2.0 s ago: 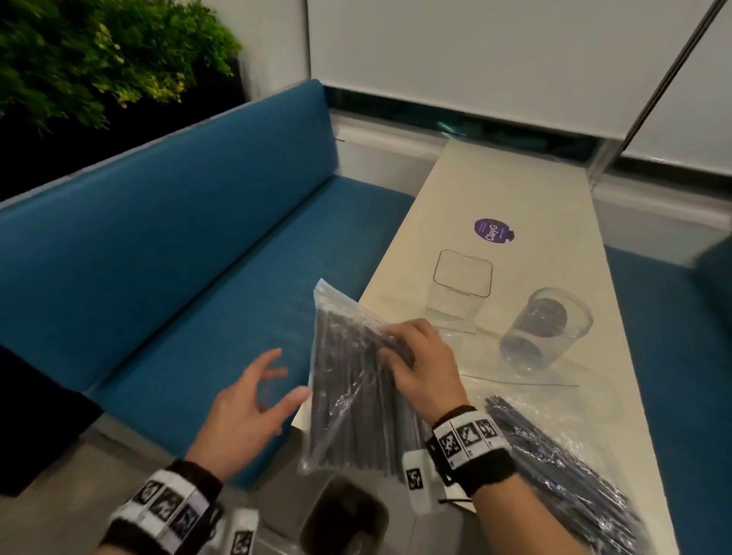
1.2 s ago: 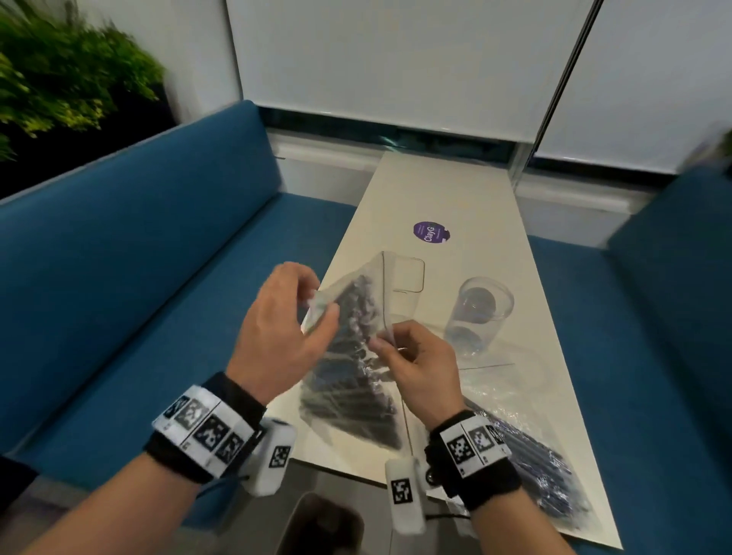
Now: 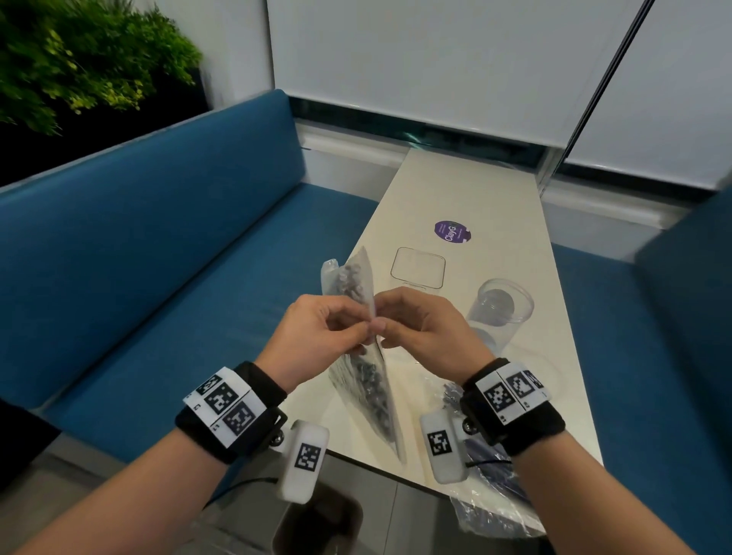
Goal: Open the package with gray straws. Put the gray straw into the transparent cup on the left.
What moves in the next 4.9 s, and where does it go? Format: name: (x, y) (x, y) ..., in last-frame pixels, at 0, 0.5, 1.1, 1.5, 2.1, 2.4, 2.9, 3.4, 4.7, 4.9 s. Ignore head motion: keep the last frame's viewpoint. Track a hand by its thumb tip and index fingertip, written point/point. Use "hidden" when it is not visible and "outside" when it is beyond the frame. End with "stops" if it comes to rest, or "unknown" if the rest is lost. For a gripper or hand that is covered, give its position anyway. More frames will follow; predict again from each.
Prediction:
clear zip bag for gray straws: (365, 357) (359, 358) (359, 372) (364, 370) (367, 393) (360, 385) (352, 359) (339, 338) (335, 364) (333, 363)
bundle of gray wrapped straws: (365, 366) (354, 372) (348, 384) (362, 385) (367, 410) (360, 404) (349, 371) (340, 350) (340, 392) (342, 379)
left hand: (373, 327)/(375, 322) (365, 317)/(363, 303) (379, 341)/(377, 332) (373, 339)/(370, 333) (360, 342)/(363, 323) (355, 342)/(365, 336) (368, 326)/(353, 325) (310, 318)/(314, 302) (287, 299)/(303, 327) (283, 303)/(292, 308)
right hand: (372, 323)/(369, 313) (365, 337)/(375, 327) (363, 363)/(378, 342) (383, 331)/(375, 324) (384, 345)/(382, 334) (373, 348)/(375, 349) (371, 330)/(376, 338) (392, 314)/(391, 313) (370, 357)/(377, 316) (389, 343)/(380, 353)

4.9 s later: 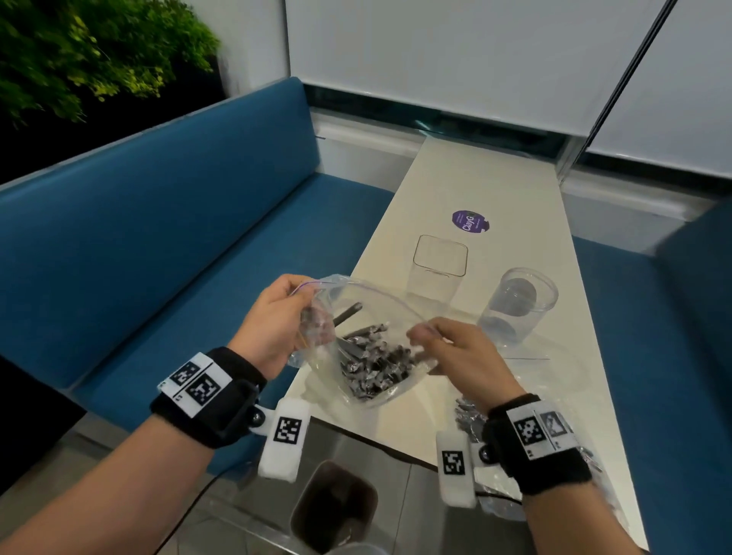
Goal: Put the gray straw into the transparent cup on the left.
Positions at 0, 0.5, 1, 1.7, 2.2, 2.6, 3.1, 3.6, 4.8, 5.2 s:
clear zip bag for gray straws: (361, 346) (354, 344) (372, 336) (372, 334) (372, 334) (380, 325) (372, 344) (372, 349) (375, 352) (383, 349)
bundle of gray wrapped straws: (371, 362) (366, 338) (357, 334) (363, 335) (363, 334) (373, 325) (375, 336) (375, 341) (371, 333) (382, 330)
left hand: (313, 287)/(320, 292) (313, 287)/(324, 298) (333, 353)/(333, 284) (343, 370)/(350, 291) (349, 386)/(341, 291) (364, 367)/(359, 292) (375, 340)/(357, 282) (363, 372)/(351, 293) (358, 342)/(357, 320) (373, 334)/(366, 304)
right hand: (417, 327)/(408, 337) (436, 349)/(409, 334) (394, 352)/(416, 279) (386, 367)/(421, 286) (390, 384)/(420, 288) (387, 382)/(423, 296) (383, 357)/(394, 308) (377, 380)/(391, 314) (373, 382)/(414, 305) (355, 350)/(379, 314)

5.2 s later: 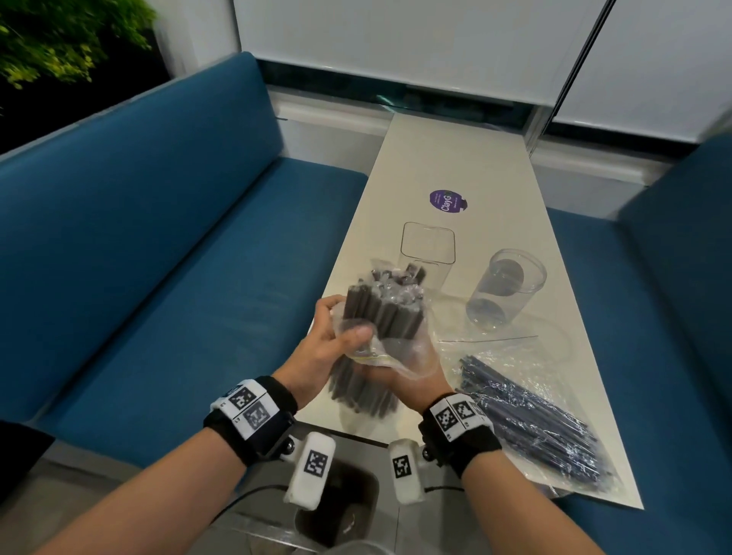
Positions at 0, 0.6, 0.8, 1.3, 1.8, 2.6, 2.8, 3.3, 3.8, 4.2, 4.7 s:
clear zip bag for gray straws: (383, 352) (392, 342) (410, 334) (471, 331) (461, 351) (478, 136) (466, 150) (447, 185) (452, 186) (451, 198) (518, 114)
bundle of gray wrapped straws: (380, 332) (378, 316) (380, 301) (447, 309) (417, 307) (460, 147) (451, 168) (432, 201) (428, 257) stops
left hand: (373, 341)/(359, 306) (413, 324)/(388, 297) (413, 314)/(408, 293) (468, 334)/(455, 304) (415, 322)/(466, 306) (477, 169)/(458, 154) (468, 177)/(456, 157) (448, 207)/(428, 201) (438, 189)/(437, 174) (428, 198)/(430, 192) (407, 163)/(399, 124)
right hand: (353, 357)/(373, 315) (406, 345)/(439, 304) (380, 389)/(424, 293) (421, 361)/(453, 303) (416, 354)/(429, 289) (456, 191)/(491, 123) (449, 199)/(478, 141) (434, 227)/(455, 179) (470, 177)/(471, 170) (468, 198)/(462, 200) (552, 130)/(568, 128)

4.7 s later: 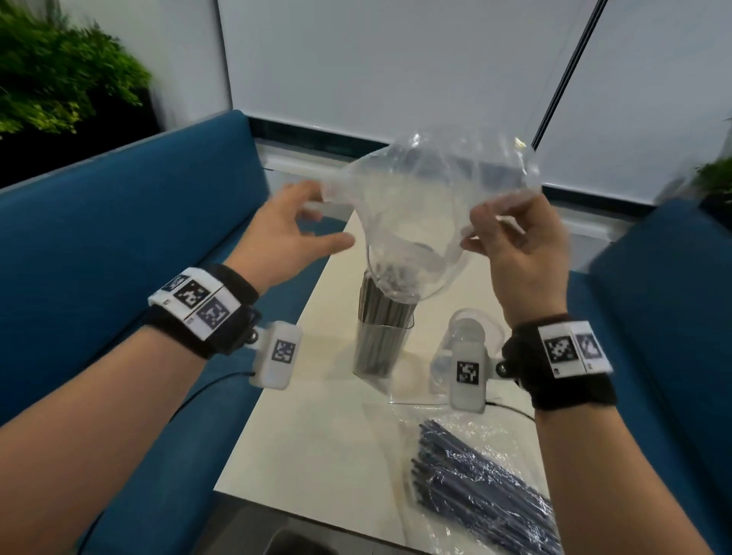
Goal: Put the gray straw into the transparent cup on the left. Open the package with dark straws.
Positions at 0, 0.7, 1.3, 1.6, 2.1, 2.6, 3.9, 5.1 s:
clear zip bag for gray straws: (429, 206) (324, 430) (372, 441) stops
clear zip bag for dark straws: (475, 478) (475, 478) (470, 478) (518, 475) (559, 486) (599, 497) outside (642, 516)
bundle of dark wrapped straws: (480, 490) (480, 490) (473, 485) (516, 477) (534, 495) (562, 493) (615, 463) (631, 521)
left hand: (347, 234)/(341, 198) (295, 408)/(290, 376) (297, 391)/(277, 413) (385, 411)/(375, 414) (486, 422)/(510, 421) (546, 421)/(524, 366) (622, 529)/(586, 509) (605, 447)/(579, 454)
right hand: (476, 213)/(489, 213) (335, 479)/(339, 440) (492, 495)/(554, 467) (542, 495)/(548, 488) (629, 532)/(639, 521) (638, 484)/(642, 496) (626, 499)/(619, 509) (662, 440)/(650, 449)

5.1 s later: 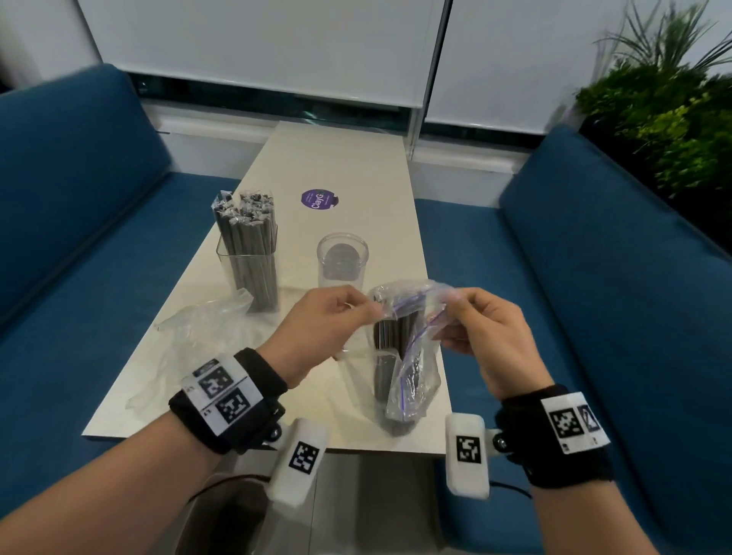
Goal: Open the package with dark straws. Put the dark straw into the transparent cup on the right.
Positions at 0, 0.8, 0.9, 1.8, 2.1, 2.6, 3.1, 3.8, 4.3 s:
clear zip bag for dark straws: (400, 349) (382, 357) (376, 347) (368, 335) (369, 322) (369, 338) (362, 333) (366, 350) (373, 341)
bundle of dark wrapped straws: (397, 357) (379, 372) (377, 354) (366, 342) (370, 331) (367, 353) (373, 339) (368, 362) (382, 348)
left hand: (383, 306)/(375, 320) (347, 272)/(356, 308) (345, 270)/(352, 305) (333, 271)/(326, 296) (336, 265)/(328, 285) (335, 270)/(338, 303) (331, 293)/(326, 280) (343, 301)/(338, 294) (339, 322)/(358, 296)
right hand: (446, 298)/(436, 307) (416, 288)/(421, 311) (415, 287)/(414, 309) (406, 307)/(414, 297) (421, 319)/(423, 286) (437, 325)/(424, 312) (378, 369)/(384, 309) (383, 353)/(384, 313) (397, 354)/(405, 313)

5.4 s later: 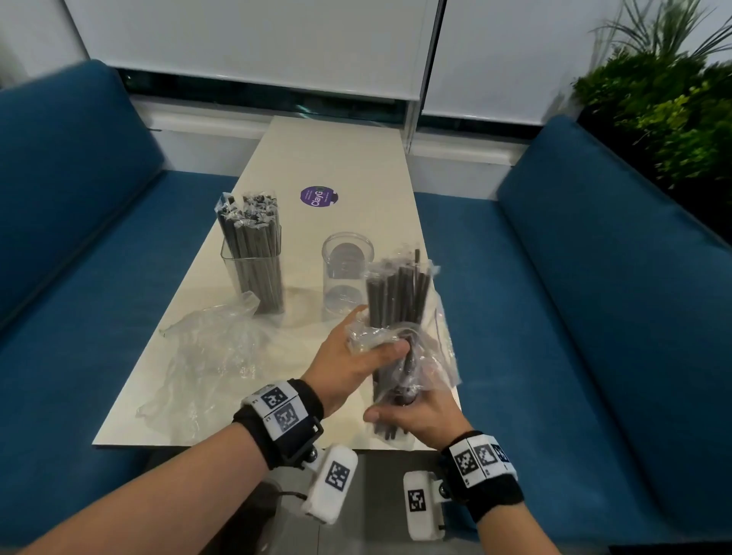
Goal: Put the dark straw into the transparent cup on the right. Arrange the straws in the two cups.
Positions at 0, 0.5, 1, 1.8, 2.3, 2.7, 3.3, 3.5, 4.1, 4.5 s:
clear zip bag for dark straws: (406, 366) (428, 337) (429, 235) (368, 176) (361, 196) (366, 172) (390, 91) (397, 101) (362, 369) (351, 370)
bundle of dark wrapped straws: (399, 341) (408, 326) (412, 232) (366, 179) (351, 233) (346, 249) stops
left hand: (402, 347)/(393, 316) (379, 348)/(427, 326) (378, 240)/(392, 210) (384, 210)/(361, 190) (352, 220)/(340, 193) (348, 204)/(324, 147) (348, 151)/(330, 138) (361, 159)/(325, 115) (337, 360)/(329, 329) (340, 280)/(336, 243)
right hand: (365, 404)/(385, 348) (405, 374)/(400, 341) (443, 203)/(415, 197) (356, 186)/(372, 166) (353, 187)/(363, 187) (370, 167)/(381, 167) (410, 81)/(427, 85) (422, 108)/(419, 120) (392, 370)/(412, 357) (410, 280)/(423, 267)

